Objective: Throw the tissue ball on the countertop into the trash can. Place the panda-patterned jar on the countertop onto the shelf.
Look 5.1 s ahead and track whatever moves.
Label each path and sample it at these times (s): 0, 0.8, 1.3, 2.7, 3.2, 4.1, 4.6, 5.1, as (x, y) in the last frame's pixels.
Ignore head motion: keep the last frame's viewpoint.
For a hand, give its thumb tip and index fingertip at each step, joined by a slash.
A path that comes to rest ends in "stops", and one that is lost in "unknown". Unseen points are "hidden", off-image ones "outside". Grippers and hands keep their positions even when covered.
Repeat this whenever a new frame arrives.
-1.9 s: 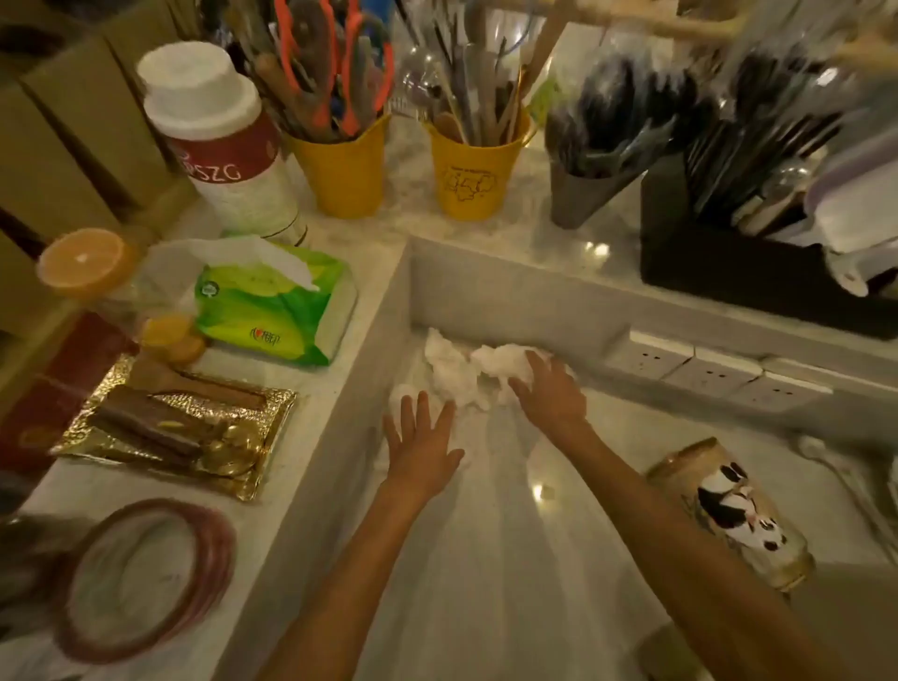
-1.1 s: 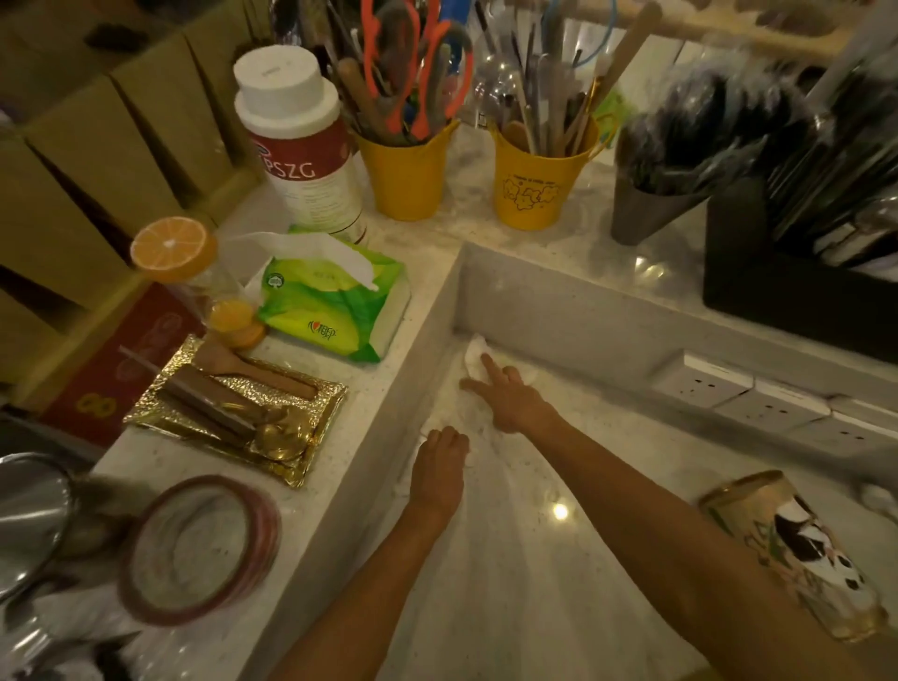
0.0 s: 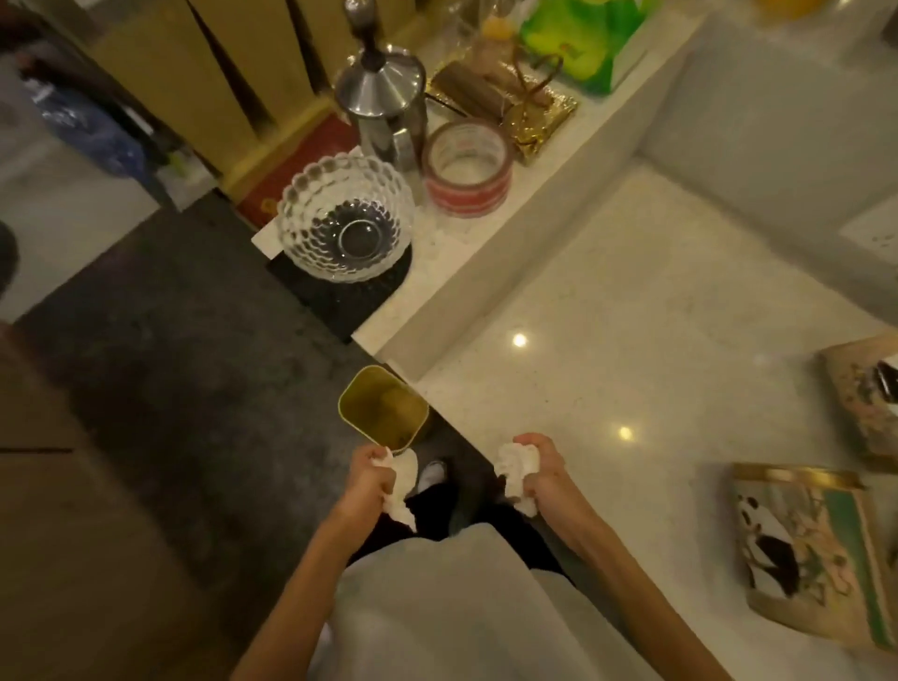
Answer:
small crumpled white tissue: (397, 484) (246, 432) (344, 407) hidden hidden hidden hidden hidden
large crumpled white tissue: (516, 473) (334, 423) (401, 420) (396, 409) stops
panda-patterned jar with green stripe: (811, 552) (811, 552) (811, 552) (811, 552) (811, 552) (792, 539) (436, 547) outside
left hand: (389, 488)/(387, 456) (238, 437)/(247, 423) (348, 419)/(356, 407) (337, 556)/(355, 545) (577, 498)/(593, 488) (826, 622)/(795, 566) (425, 636)/(384, 552) outside
right hand: (523, 481)/(514, 445) (297, 418)/(306, 401) (378, 414)/(382, 399) (455, 671)/(480, 649) outside (836, 496)/(827, 479) (464, 509)/(434, 515) outside

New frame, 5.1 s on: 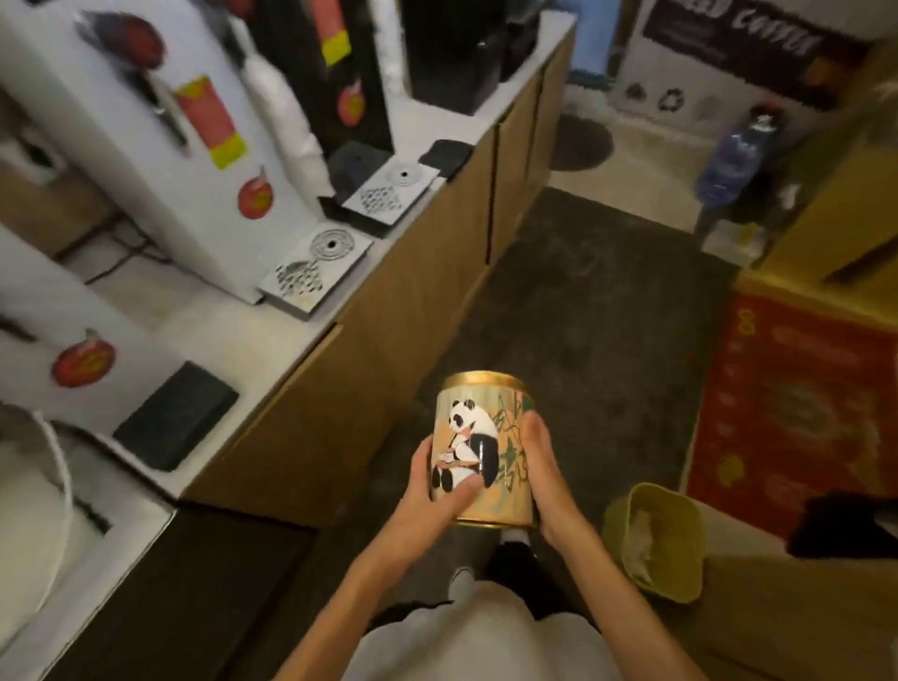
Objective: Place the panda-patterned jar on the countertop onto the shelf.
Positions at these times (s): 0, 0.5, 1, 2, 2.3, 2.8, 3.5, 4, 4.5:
panda-patterned jar with green stripe: (484, 449) (249, 221) outside outside outside outside outside outside outside
left hand: (488, 483)/(443, 429) (261, 216)/(146, 198) unknown
right hand: (524, 417)/(518, 405) (246, 140)/(242, 152) outside outside outside outside outside outside outside

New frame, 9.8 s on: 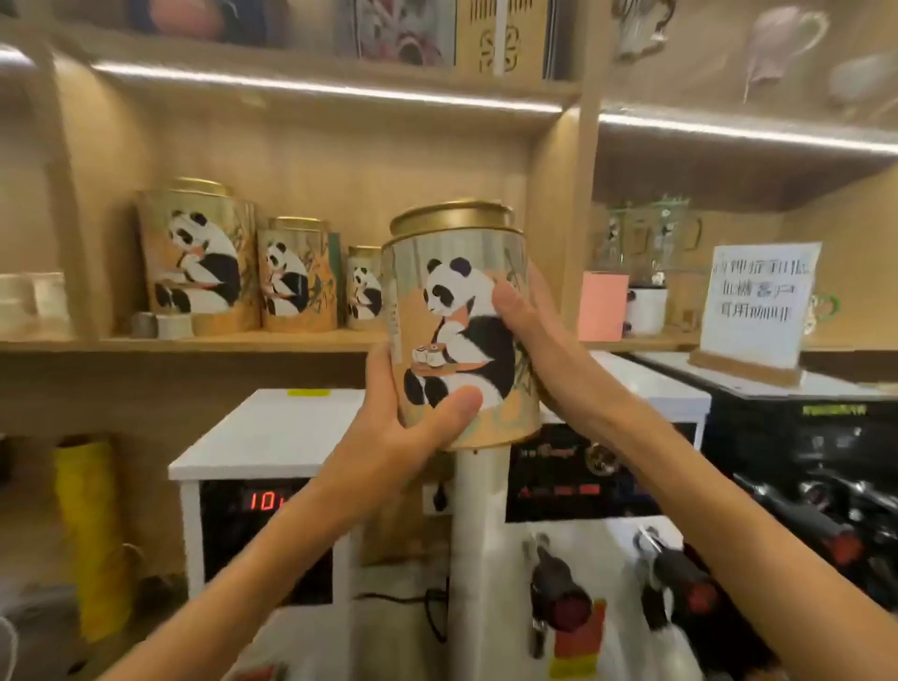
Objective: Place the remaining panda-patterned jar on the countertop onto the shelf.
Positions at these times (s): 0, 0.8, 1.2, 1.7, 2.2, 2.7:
small panda-patterned jar with gold lid: (460, 326) (477, 292) (465, 291) (451, 289) (444, 289) (441, 288)
left hand: (479, 391)/(425, 323) (481, 317)/(453, 298) (465, 314)/(446, 300) (441, 309)/(428, 312) (437, 314)/(418, 309) (435, 313)/(420, 315)
right hand: (490, 297)/(481, 251) (475, 299)/(484, 267) (461, 293)/(471, 278) (460, 316)/(469, 293) (455, 315)/(462, 303) (456, 319)/(460, 307)

